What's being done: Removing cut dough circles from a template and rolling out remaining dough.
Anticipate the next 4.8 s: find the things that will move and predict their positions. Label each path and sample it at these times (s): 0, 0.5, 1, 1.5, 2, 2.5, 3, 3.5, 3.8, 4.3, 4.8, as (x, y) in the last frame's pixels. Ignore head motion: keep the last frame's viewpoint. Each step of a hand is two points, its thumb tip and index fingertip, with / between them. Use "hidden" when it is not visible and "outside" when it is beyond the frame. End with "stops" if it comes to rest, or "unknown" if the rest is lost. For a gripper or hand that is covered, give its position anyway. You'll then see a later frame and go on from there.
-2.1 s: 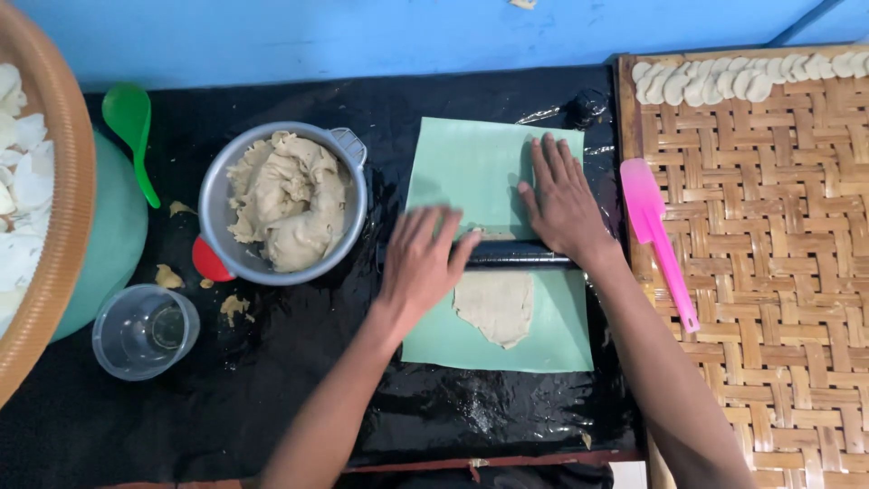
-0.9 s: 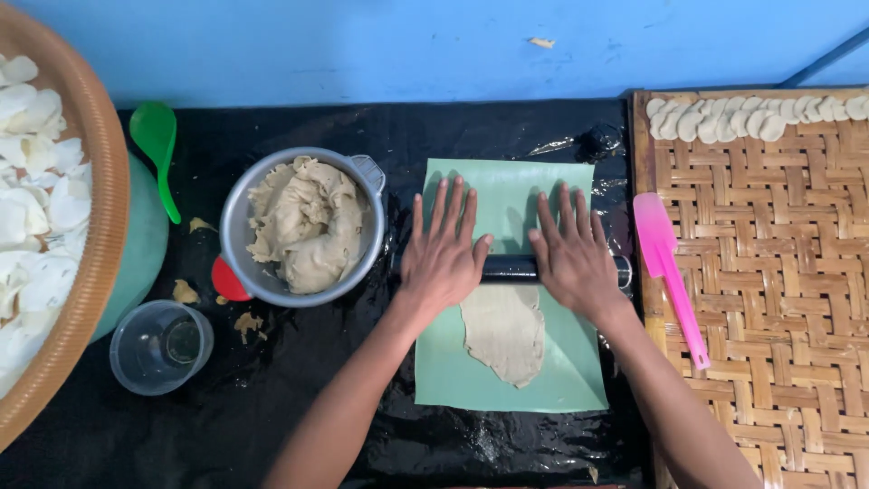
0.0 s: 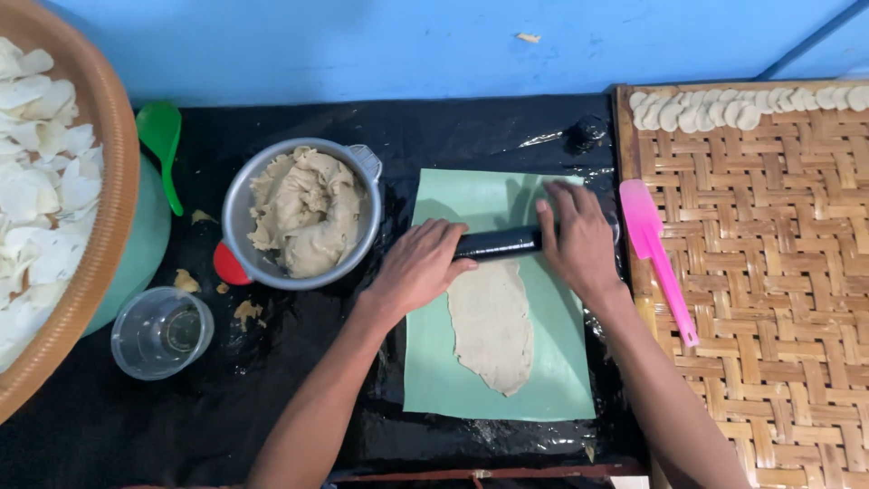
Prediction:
black rolling pin: (502, 243) (491, 286) (502, 233) (497, 224) (495, 248) (500, 291) (500, 288) (507, 335) (499, 328) (499, 358) (499, 325)
light green plastic sheet: (500, 292) (500, 292) (500, 292) (500, 292) (500, 292) (500, 292) (500, 292) (500, 292) (484, 283) (490, 264) (490, 264)
left hand: (473, 267)/(461, 230) (467, 303)/(451, 253) (482, 187)/(452, 143) (472, 244)/(459, 209) (473, 236)/(449, 201) (473, 316)/(454, 270) (474, 247)/(446, 205) (477, 350)/(454, 295) (456, 347)/(454, 307) (458, 379)/(459, 341) (476, 303)/(457, 254)
right hand: (542, 203)/(549, 186) (525, 296)/(536, 253) (534, 180)/(541, 149) (551, 146)/(551, 162) (520, 207)/(535, 175) (536, 304)/(554, 258) (532, 249)/(548, 212) (534, 382)/(562, 318) (521, 421)/(527, 401) (525, 374)/(534, 333) (529, 295)/(538, 253)

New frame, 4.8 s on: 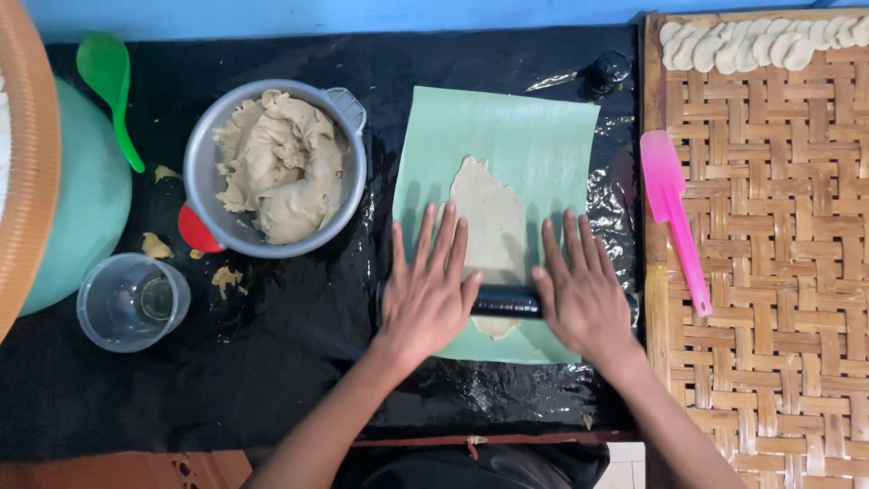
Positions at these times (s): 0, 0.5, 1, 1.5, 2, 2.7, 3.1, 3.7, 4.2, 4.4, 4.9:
black rolling pin: (504, 302) (510, 327) (510, 280) (511, 291) (514, 291) (523, 239) (515, 280) (518, 211) (519, 208) (520, 231) (492, 285)
light green plastic sheet: (493, 224) (493, 224) (493, 224) (493, 224) (493, 224) (493, 224) (493, 224) (493, 224) (493, 224) (499, 217) (507, 265)
left hand: (479, 276)/(459, 221) (479, 347)/(460, 288) (478, 244)/(460, 192) (487, 269)/(454, 206) (475, 299)/(461, 250) (502, 179)/(466, 114) (464, 297)/(464, 263) (489, 173)/(465, 118) (496, 190)/(465, 123) (480, 253)/(471, 202) (452, 310)/(447, 268)
right hand: (539, 269)/(553, 221) (528, 340)/(565, 280) (544, 243)/(560, 197) (546, 262)/(566, 215) (540, 296)/(558, 254) (552, 176)/(570, 132) (538, 289)/(562, 244) (551, 170)/(565, 124) (535, 203)/(566, 141) (507, 372)/(522, 316) (552, 418)/(559, 391)

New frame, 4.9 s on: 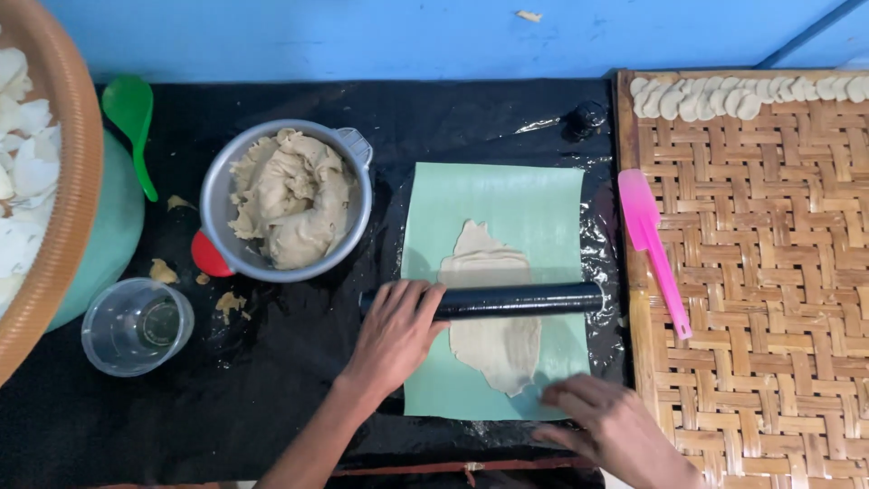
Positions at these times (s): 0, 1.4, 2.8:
black rolling pin: (482, 302) (481, 261) (393, 188)
left hand: (446, 326)/(441, 286) (455, 286)/(446, 254) (402, 228)/(373, 216)
right hand: (543, 430)/(548, 404) (510, 271)/(536, 217) (623, 224)/(655, 202)

